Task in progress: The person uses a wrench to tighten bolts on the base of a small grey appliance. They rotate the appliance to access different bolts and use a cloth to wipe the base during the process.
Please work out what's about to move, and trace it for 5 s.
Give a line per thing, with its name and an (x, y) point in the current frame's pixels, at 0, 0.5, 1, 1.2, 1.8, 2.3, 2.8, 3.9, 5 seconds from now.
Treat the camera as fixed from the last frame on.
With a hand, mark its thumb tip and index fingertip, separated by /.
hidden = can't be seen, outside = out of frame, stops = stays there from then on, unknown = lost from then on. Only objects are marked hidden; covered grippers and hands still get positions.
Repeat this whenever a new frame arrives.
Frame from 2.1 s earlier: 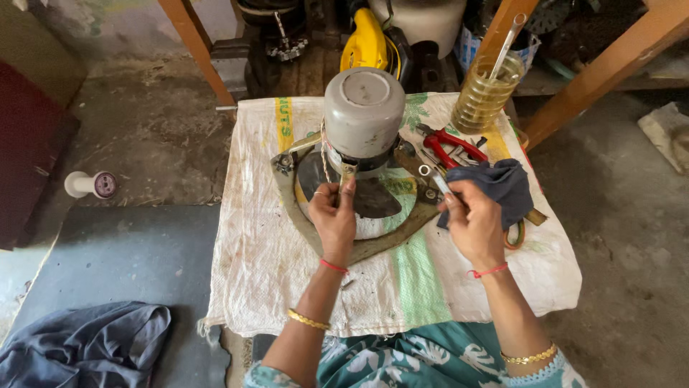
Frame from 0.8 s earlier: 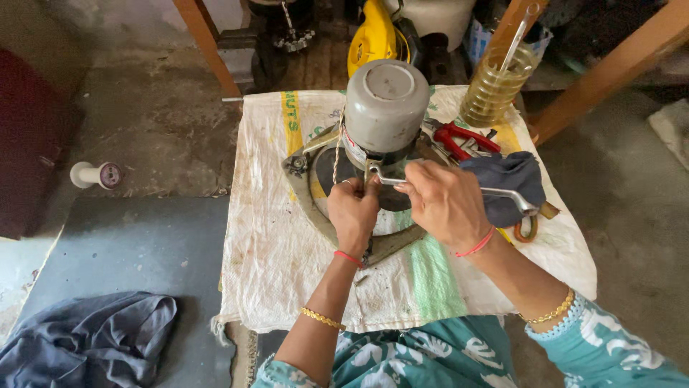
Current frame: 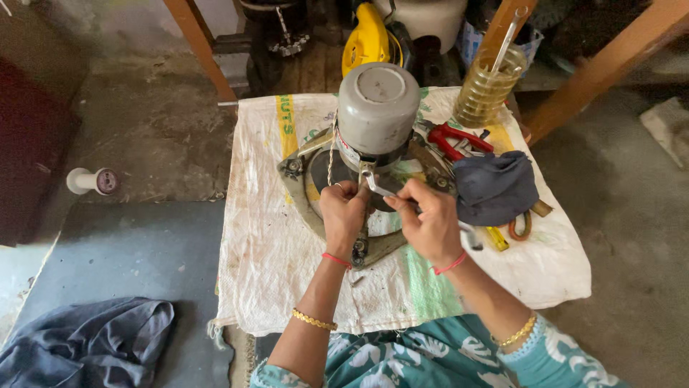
silver offset ring wrench: (418, 210) (441, 176) (406, 208) (400, 216) (441, 177) (399, 211) (411, 210) (432, 189) (387, 213)
left hand: (370, 180)/(367, 201) (368, 179)/(365, 200) (362, 184)/(362, 196) (367, 177)/(363, 199) (369, 177)/(363, 198) (364, 180)/(363, 198) (365, 196)/(363, 199) stops
right hand: (392, 197)/(404, 204) (395, 179)/(402, 179) (386, 199)/(396, 202) (382, 202)/(392, 205) (388, 179)/(400, 177) (378, 192)/(388, 201) (395, 197)/(394, 191) (386, 182)/(392, 182) (375, 186)/(385, 196)

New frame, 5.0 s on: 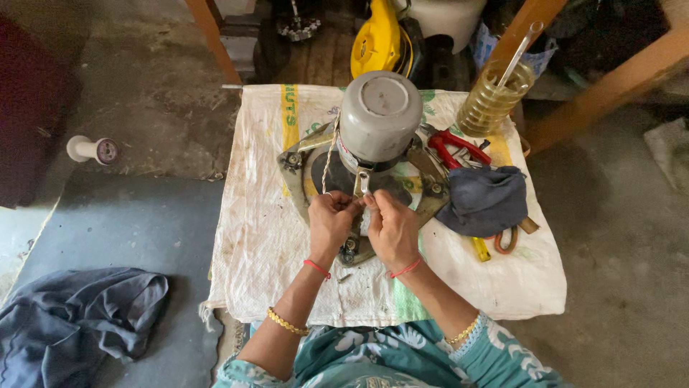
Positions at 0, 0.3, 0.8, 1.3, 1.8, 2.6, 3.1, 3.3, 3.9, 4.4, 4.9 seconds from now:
silver offset ring wrench: (378, 224) (375, 225) (422, 209) (424, 208) (394, 231) (427, 208) (419, 212) (376, 224) (442, 171) (439, 171) (444, 131)
grey motor appliance with triangular metal base: (374, 157) (374, 158) (374, 159) (374, 157) (375, 157) (372, 159) (375, 157) (374, 157) (371, 161) (369, 165) (365, 146)
left hand: (362, 199)/(354, 207) (361, 200)/(354, 207) (364, 198)/(357, 207) (363, 198)/(353, 208) (359, 198)/(353, 209) (363, 200)/(353, 211) (364, 199)/(353, 209) (360, 198)/(354, 203) (324, 114)/(323, 134) (330, 118)/(324, 145) (318, 119)/(315, 147)
right hand: (369, 197)/(377, 207) (370, 198)/(376, 207) (378, 196)/(389, 199) (383, 196)/(385, 196) (363, 219)/(369, 220) (377, 196)/(386, 199) (377, 194)/(385, 200) (367, 193)/(370, 206) (407, 176)/(422, 155) (407, 167)/(414, 155) (400, 137)/(398, 110)

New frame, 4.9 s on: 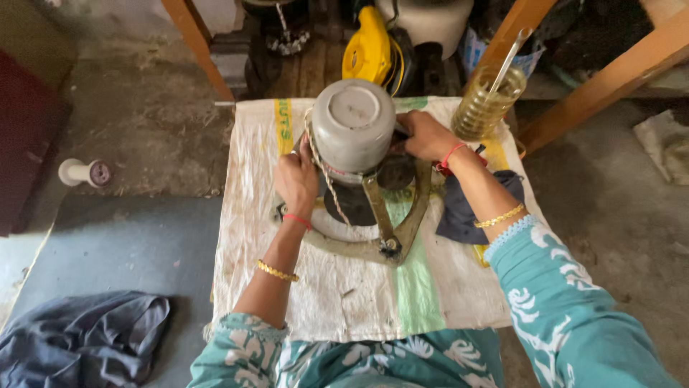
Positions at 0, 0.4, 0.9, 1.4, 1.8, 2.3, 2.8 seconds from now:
silver offset ring wrench: (431, 145) (447, 185) (431, 194) (428, 178) (406, 220) (421, 200) (437, 185)
grey motor appliance with triangular metal base: (353, 165) (352, 175) stops
left hand: (306, 141)/(304, 169) (363, 203)/(328, 109) (393, 146)/(375, 100) (391, 141)/(371, 93) stops
right hand: (388, 154)/(384, 127) (412, 175)/(419, 170) (393, 208)/(399, 204) (388, 200)/(394, 197) (381, 203)/(390, 209) (376, 203)/(390, 202) (384, 202)/(392, 199)

